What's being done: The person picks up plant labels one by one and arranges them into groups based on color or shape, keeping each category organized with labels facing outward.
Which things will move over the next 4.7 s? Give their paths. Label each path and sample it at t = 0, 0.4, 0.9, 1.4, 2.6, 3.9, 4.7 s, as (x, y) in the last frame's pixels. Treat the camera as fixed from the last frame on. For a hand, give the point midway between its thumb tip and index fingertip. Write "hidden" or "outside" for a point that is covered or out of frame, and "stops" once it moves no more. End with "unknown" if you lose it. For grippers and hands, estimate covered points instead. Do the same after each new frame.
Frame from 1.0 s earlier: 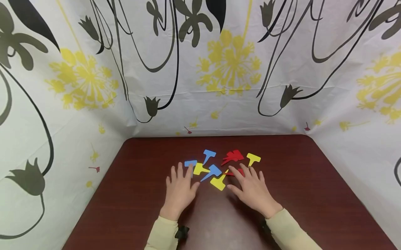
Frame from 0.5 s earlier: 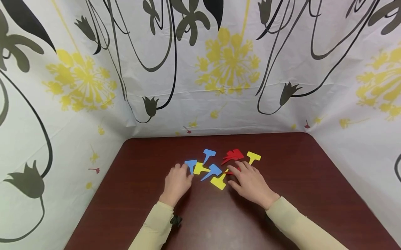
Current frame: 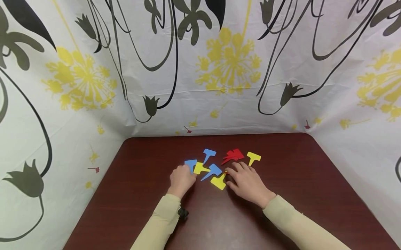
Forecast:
blue T-shaped plant label: (191, 165) (191, 164) (187, 166) (174, 171) (161, 182) stops
left hand: (197, 177) (196, 177) (188, 177) (174, 183) (159, 198) (159, 183) (160, 189)
right hand: (230, 177) (231, 178) (230, 178) (229, 179) (225, 180) (221, 173) (214, 167)

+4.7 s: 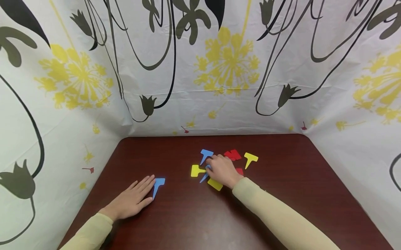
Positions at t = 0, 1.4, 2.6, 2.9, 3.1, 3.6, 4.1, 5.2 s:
blue T-shaped plant label: (206, 154) (200, 151) (187, 152) (184, 154) (182, 157) (179, 160) (178, 164) (173, 178)
right hand: (211, 167) (209, 164) (198, 167) (195, 169) (193, 171) (190, 175) (189, 180) (184, 193)

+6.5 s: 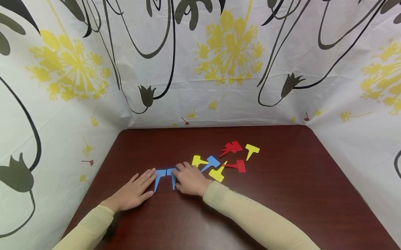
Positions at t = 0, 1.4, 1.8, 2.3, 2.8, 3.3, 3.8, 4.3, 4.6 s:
blue T-shaped plant label: (212, 162) (212, 162) (212, 162) hidden hidden hidden hidden (193, 161) (191, 165)
left hand: (159, 183) (160, 179) (170, 181) (175, 185) unknown
right hand: (177, 179) (186, 176) (198, 173) (205, 172) (206, 170) (203, 170) (203, 165) (198, 163) (193, 167)

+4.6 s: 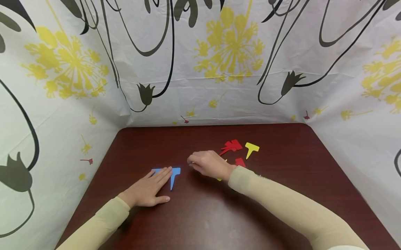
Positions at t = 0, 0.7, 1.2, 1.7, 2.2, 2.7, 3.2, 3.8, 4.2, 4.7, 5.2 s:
blue T-shaped plant label: (190, 164) (184, 172) (185, 171) (185, 171) (186, 172) (186, 172) (186, 172) (189, 173) stops
right hand: (193, 166) (190, 178) (192, 182) (192, 182) (190, 182) (190, 182) (191, 181) (198, 169) (213, 160) (225, 158) (227, 157)

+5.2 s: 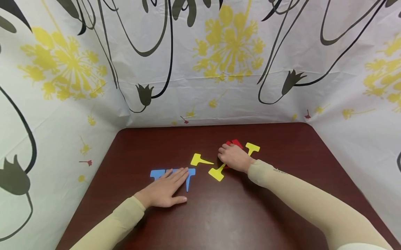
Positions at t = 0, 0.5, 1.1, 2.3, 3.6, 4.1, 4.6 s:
red T-shaped plant label: (229, 144) (230, 144) hidden (201, 171) stops
yellow T-shaped plant label: (217, 174) (217, 174) (217, 174) (217, 174) (217, 174) (217, 174) (226, 163)
right hand: (227, 157) (227, 158) (222, 149) (205, 174) (205, 183) (207, 179) (210, 178)

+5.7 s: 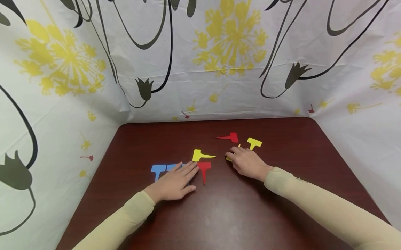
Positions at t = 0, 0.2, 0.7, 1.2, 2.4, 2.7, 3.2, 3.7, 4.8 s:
red T-shaped plant label: hidden hidden hidden hidden (236, 146) (235, 146) (229, 150) (221, 159) (218, 165)
right hand: (233, 159) (236, 158) (237, 160) (239, 161) (241, 151) (241, 150) (233, 154) (226, 162) (225, 178)

